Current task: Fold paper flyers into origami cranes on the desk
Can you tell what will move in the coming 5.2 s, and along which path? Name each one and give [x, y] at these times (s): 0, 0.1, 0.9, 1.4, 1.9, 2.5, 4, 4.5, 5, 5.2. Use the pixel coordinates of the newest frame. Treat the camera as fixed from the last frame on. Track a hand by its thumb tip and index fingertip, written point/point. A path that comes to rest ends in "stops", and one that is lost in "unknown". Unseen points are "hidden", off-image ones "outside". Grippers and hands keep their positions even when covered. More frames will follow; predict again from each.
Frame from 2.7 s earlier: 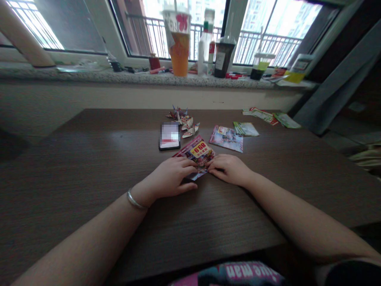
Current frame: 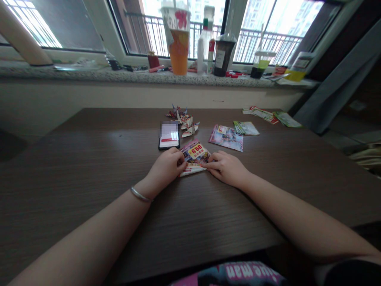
left hand: [186, 162]/[183, 165] [185, 163]/[184, 163] [185, 168]/[185, 172] [188, 170]/[192, 172] [193, 174]/[201, 168] [194, 175]/[199, 170] [195, 174]/[203, 166] stops
right hand: [207, 169]/[201, 167] [207, 169]/[202, 167] [207, 170]/[202, 167] [207, 169]/[201, 167] [211, 168]/[208, 168] [216, 167]/[216, 168] [214, 165]/[210, 164] stops

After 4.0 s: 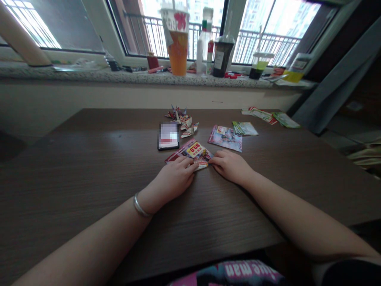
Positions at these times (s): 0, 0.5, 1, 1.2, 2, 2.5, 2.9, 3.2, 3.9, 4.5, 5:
left hand: [194, 174]/[202, 166] [195, 174]/[200, 167] [196, 175]/[200, 165] [196, 175]/[201, 165] [201, 181]/[204, 167] [198, 183]/[203, 170] [195, 179]/[202, 170] [194, 178]/[200, 171] [192, 178]/[201, 171] [194, 177]/[201, 172] [197, 177]/[201, 171]
right hand: [213, 165]/[209, 164] [213, 164]/[212, 166] [213, 164]/[212, 165] [213, 164]/[212, 165] [215, 164]/[212, 165] [209, 172]/[205, 170] [206, 172]/[203, 171] [207, 171]/[204, 171] [221, 164]/[221, 166] [229, 160]/[229, 163] [211, 171]/[205, 171]

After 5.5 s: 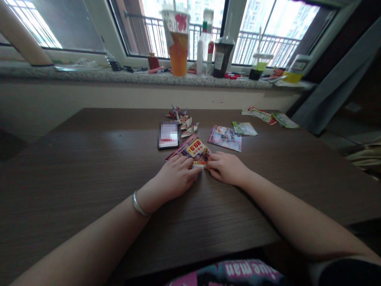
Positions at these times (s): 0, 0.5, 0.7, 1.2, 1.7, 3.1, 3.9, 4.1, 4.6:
colorful partly folded paper flyer: [193, 154] [193, 155] [193, 154] [192, 154] [191, 155] [197, 158] [199, 171] [198, 168] [195, 163]
left hand: [195, 176]/[199, 171] [189, 176]/[195, 174] [185, 175]/[193, 174] [175, 176]/[191, 174] [173, 177]/[182, 179] [186, 174]/[195, 173] [192, 177]/[199, 172] [190, 178]/[195, 169] [189, 171]/[191, 169]
right hand: [208, 169]/[207, 170] [208, 170]/[206, 170] [209, 169]/[206, 170] [208, 170]/[206, 170] [208, 170]/[206, 171] [216, 159]/[208, 155] [214, 162]/[207, 157] [213, 163]/[206, 159] [210, 177]/[203, 167]

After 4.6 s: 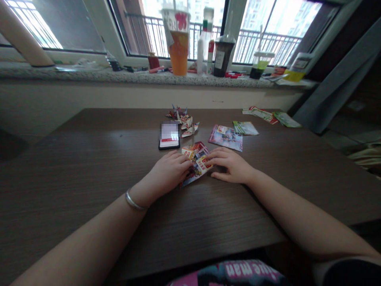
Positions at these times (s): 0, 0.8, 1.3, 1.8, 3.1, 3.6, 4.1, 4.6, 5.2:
colorful partly folded paper flyer: [196, 163] [202, 160] [209, 161] [210, 161] [216, 160] stops
left hand: [191, 171]/[192, 168] [194, 175]/[201, 166] [196, 181]/[201, 166] [199, 188]/[206, 167] [195, 186]/[207, 172] [196, 185]/[208, 173] [197, 186]/[209, 172] [196, 184]/[207, 174] [199, 184]/[208, 173]
right hand: [212, 176]/[205, 167] [212, 171]/[209, 172] [210, 169]/[211, 171] [212, 163]/[215, 165] [220, 159]/[222, 160] [220, 158]/[223, 160] [209, 166]/[211, 166] stops

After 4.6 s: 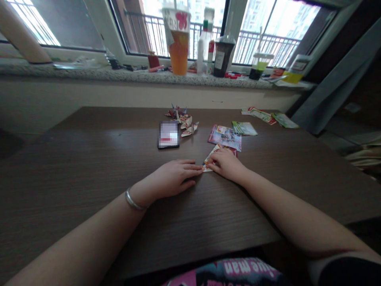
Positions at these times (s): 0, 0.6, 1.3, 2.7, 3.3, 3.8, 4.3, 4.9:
left hand: [194, 183]/[206, 173] [198, 183]/[206, 172] [199, 184]/[205, 173] [193, 178]/[200, 175] [193, 178]/[200, 173] [195, 180]/[202, 176] [197, 178]/[198, 178] [198, 180]/[204, 174]
right hand: [207, 165]/[210, 166] [206, 164]/[210, 164] [206, 166]/[209, 166] [207, 165]/[210, 166] [207, 170]/[208, 169] [209, 172]/[208, 173] [208, 168]/[209, 167] [207, 167]/[208, 166]

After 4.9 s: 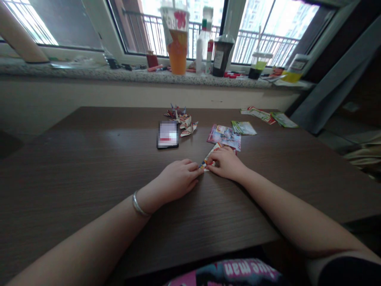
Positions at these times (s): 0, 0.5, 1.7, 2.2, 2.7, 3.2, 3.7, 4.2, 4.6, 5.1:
colorful partly folded paper flyer: [213, 156] [212, 156] [212, 158] [211, 158] [212, 158] [213, 159] [212, 158] [203, 156] stops
left hand: [199, 180]/[204, 174] [198, 181]/[205, 172] [198, 179]/[202, 174] [194, 178]/[199, 175] [191, 178]/[198, 175] [189, 178]/[198, 178] [191, 174]/[204, 175] [195, 176]/[197, 178] [199, 175]/[199, 172] [199, 176]/[205, 165]
right hand: [206, 167]/[208, 166] [206, 167]/[208, 165] [205, 167]/[207, 166] [205, 167]/[207, 166] [206, 167]/[207, 166] [207, 168]/[208, 166] [205, 169]/[207, 168] [206, 161]/[207, 141] [206, 161]/[208, 149] [206, 160]/[206, 156]

